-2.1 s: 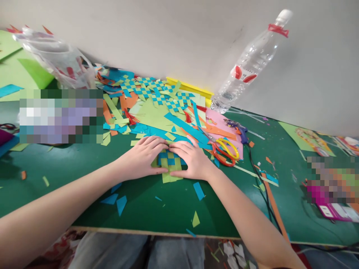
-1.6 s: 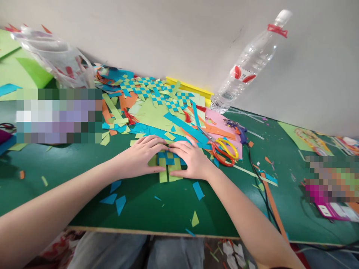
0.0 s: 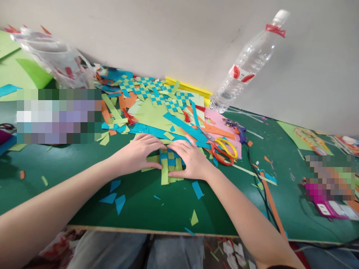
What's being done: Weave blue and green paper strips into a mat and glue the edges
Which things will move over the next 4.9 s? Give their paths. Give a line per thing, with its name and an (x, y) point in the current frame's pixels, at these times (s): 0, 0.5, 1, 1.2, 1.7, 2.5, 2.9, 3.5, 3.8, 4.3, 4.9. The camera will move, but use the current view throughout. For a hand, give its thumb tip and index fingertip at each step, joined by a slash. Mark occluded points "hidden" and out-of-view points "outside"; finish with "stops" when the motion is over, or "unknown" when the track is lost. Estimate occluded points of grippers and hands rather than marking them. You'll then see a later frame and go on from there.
small blue and green woven paper mat: (170, 163) (170, 163) (171, 162) (171, 162) (171, 162) (170, 159) (170, 159) (171, 157) (172, 152) (173, 149) (175, 145)
left hand: (164, 167)/(166, 151) (163, 168)/(164, 150) (162, 165)/(165, 149) (163, 164)/(165, 149) (162, 163)/(166, 150) (161, 159)/(164, 147) (161, 159)/(165, 149) (163, 158)/(166, 147) (163, 153)/(163, 144) (164, 150)/(163, 144) (162, 146)/(160, 148)
right hand: (167, 177)/(167, 147) (168, 176)/(167, 148) (169, 172)/(169, 147) (169, 171)/(169, 147) (169, 172)/(168, 147) (173, 168)/(173, 145) (172, 169)/(172, 145) (177, 155)/(175, 143) (187, 150)/(179, 144) (178, 154)/(174, 144) (180, 148)/(181, 142)

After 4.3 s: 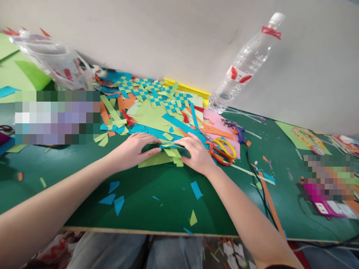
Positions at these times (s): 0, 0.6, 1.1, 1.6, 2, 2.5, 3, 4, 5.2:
small blue and green woven paper mat: (171, 149) (173, 146) (172, 152) (172, 156) (171, 157) (171, 157) (170, 156) (168, 153) (167, 153)
blue paper strip: hidden hidden (175, 156) (171, 153) (165, 150) (163, 149) (161, 148) (152, 157) (153, 158)
left hand: (162, 150)/(162, 145) (160, 146)/(158, 149) (162, 156)/(158, 155) (162, 154)/(165, 148) (162, 152)/(165, 145) (162, 152)/(163, 146) (161, 148)/(160, 150) (154, 150)/(151, 153) (151, 153)/(148, 156)
right hand: (177, 155)/(173, 144) (178, 148)/(180, 142) (186, 140)/(183, 138) (189, 143)/(177, 138) (179, 156)/(167, 143) (175, 160)/(164, 147) (174, 158)/(169, 155) (169, 169)/(167, 160) (169, 169)/(168, 159)

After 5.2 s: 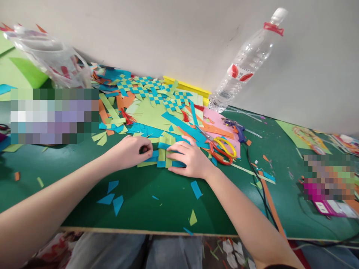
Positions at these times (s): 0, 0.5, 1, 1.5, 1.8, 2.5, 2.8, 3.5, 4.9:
left hand: (150, 152)/(148, 155) (152, 152)/(149, 155) (156, 153)/(152, 153) (159, 155)/(153, 155) (160, 157)/(153, 155) (157, 161)/(153, 154) (157, 160)/(152, 155) (158, 161)/(151, 158) (161, 161)/(155, 155)
right hand: (169, 169)/(168, 159) (168, 168)/(167, 159) (168, 168)/(167, 159) (169, 169)/(167, 159) (168, 168)/(167, 159) (169, 169)/(167, 159) (169, 169)/(167, 158) (169, 167)/(167, 159) (169, 165)/(167, 150)

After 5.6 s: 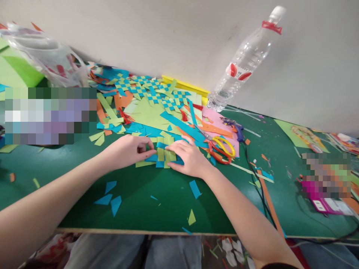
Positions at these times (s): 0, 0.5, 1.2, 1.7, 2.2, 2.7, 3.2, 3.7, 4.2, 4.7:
left hand: (154, 153)/(149, 153) (155, 153)/(149, 154) (158, 155)/(149, 154) (154, 154)/(150, 152) (157, 156)/(151, 153) (161, 154)/(159, 151) (162, 163)/(166, 160) (162, 162)/(166, 160) stops
right hand: (167, 163)/(166, 149) (166, 162)/(165, 149) (166, 162)/(164, 149) (166, 162)/(165, 150) (167, 162)/(164, 150) (167, 162)/(165, 150) (167, 162)/(166, 147) (174, 159)/(170, 142) (171, 164)/(169, 144) (171, 164)/(169, 143)

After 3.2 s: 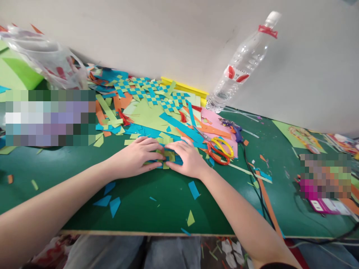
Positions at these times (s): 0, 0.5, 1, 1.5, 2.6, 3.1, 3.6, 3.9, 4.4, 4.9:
left hand: (161, 164)/(165, 161) (161, 163)/(165, 161) (160, 164)/(165, 161) (161, 166)/(168, 160) (154, 148)/(157, 146) (154, 149)/(158, 148) (157, 151)/(161, 149) (156, 154)/(154, 148) (155, 162)/(150, 156) (156, 162)/(155, 159)
right hand: (166, 163)/(165, 148) (173, 159)/(169, 143) (170, 165)/(168, 145) stops

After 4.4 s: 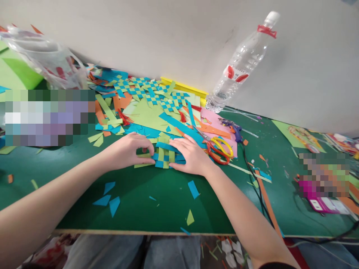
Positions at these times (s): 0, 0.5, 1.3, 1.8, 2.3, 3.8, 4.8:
left hand: (155, 162)/(150, 156) (156, 162)/(155, 159) (154, 155)/(153, 154) (154, 157)/(152, 156) (154, 158)/(152, 157) (160, 162)/(164, 155) (159, 169)/(163, 157)
right hand: (169, 165)/(168, 144) (169, 165)/(167, 143) (169, 165)/(167, 144) (169, 165)/(168, 143) (169, 165)/(168, 143) (168, 170)/(168, 143) (176, 153)/(175, 158)

